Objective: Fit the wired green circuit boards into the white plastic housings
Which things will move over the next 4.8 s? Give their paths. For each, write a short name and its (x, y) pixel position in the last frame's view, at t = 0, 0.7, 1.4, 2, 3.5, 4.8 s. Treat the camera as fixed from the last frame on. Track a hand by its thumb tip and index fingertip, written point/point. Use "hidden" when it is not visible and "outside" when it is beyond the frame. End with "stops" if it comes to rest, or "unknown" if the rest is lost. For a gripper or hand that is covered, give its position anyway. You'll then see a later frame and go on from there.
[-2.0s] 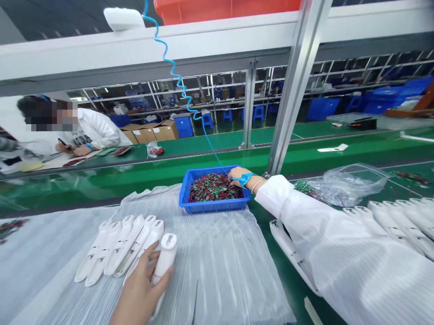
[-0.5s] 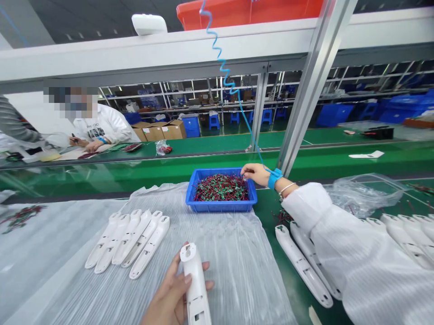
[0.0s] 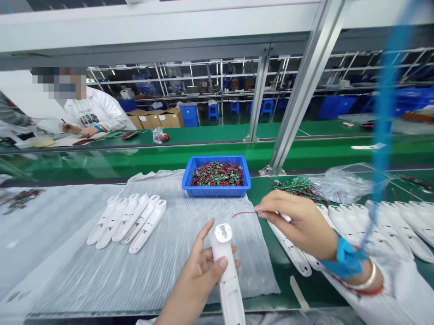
white plastic housing: (228, 278) (240, 299) (228, 296) (242, 294) hidden hidden
white plastic housing: (148, 226) (148, 226) (148, 226) (148, 226) (174, 268) (195, 262)
wired green circuit board: (256, 212) (240, 242) (239, 250) (246, 256) hidden hidden
left hand: (225, 250)/(207, 223) (242, 284)/(235, 243) (234, 278)/(235, 251) (244, 283)/(242, 254) (183, 271)/(178, 242) (196, 239)/(190, 230)
right hand: (260, 212)/(254, 212) (253, 246)/(244, 242) (241, 258)/(254, 230) (248, 254)/(264, 243) (213, 177)/(215, 176) (227, 165)/(226, 167)

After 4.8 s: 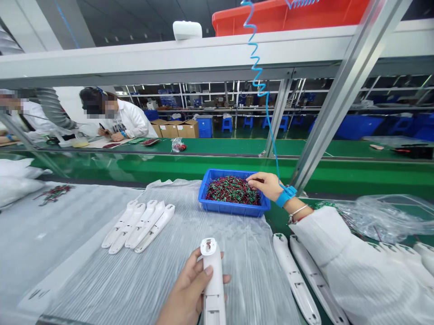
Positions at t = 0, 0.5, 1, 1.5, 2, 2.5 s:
white plastic housing: (214, 289) (241, 295) (241, 309) (239, 314) (233, 315) (236, 319)
wired green circuit board: (248, 183) (253, 220) (239, 244) (246, 244) (245, 249) (241, 254)
left hand: (215, 261)/(207, 248) (235, 260)/(226, 243) (238, 270)/(223, 240) (241, 276)/(227, 244) (239, 275)/(228, 246) (241, 285)/(228, 247)
right hand: (247, 182)/(246, 183) (251, 218)/(252, 216) (248, 242)/(239, 246) (251, 247)/(241, 242) (249, 250)/(245, 252) (252, 264)/(250, 275)

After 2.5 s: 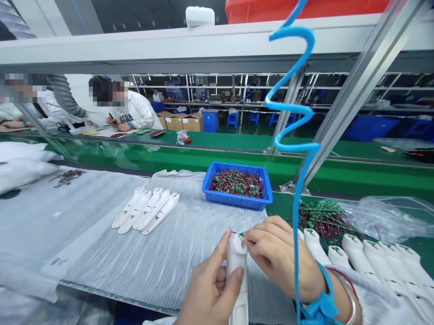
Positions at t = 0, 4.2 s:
white plastic housing: (161, 213) (274, 282)
left hand: (241, 264)/(230, 232) (274, 266)/(254, 238)
right hand: (252, 247)/(250, 256) (337, 253)/(330, 246)

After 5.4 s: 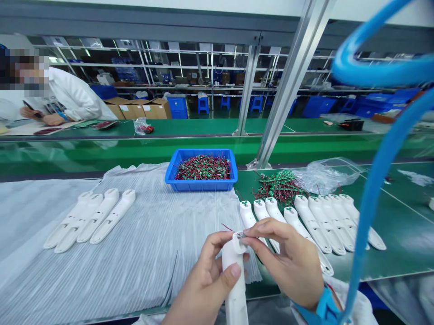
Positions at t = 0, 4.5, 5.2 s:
white plastic housing: (113, 216) (185, 251) (211, 261)
wired green circuit board: hidden (222, 160) (247, 208)
left hand: (237, 263)/(232, 239) (191, 242)/(184, 226) (213, 233)/(200, 212)
right hand: (249, 239)/(254, 234) (221, 160)/(224, 160) (251, 209)/(246, 210)

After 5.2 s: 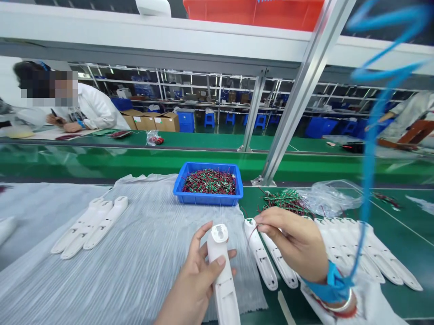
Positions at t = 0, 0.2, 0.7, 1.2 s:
white plastic housing: (223, 275) (228, 283) (233, 286) (223, 291)
wired green circuit board: (257, 225) (250, 225) (235, 236) (240, 252)
left hand: (223, 247)/(209, 226) (229, 260)/(216, 232) (237, 266)/(232, 235) (234, 271)/(239, 245)
right hand: (261, 226)/(257, 227) (260, 231)/(255, 229) (246, 247)/(232, 239) (239, 260)/(247, 238)

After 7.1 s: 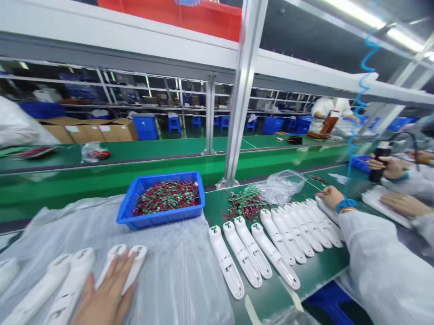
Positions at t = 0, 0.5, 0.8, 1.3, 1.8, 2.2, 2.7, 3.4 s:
white plastic housing: (132, 269) (167, 301) (166, 304) (163, 308) (163, 304) (167, 319) outside outside
white plastic housing: (111, 265) (71, 311) stops
wired green circuit board: hidden hidden hidden (179, 186) (179, 204) (167, 256) (172, 268) (169, 267)
left hand: (130, 280)/(133, 254) outside/(176, 264) unknown

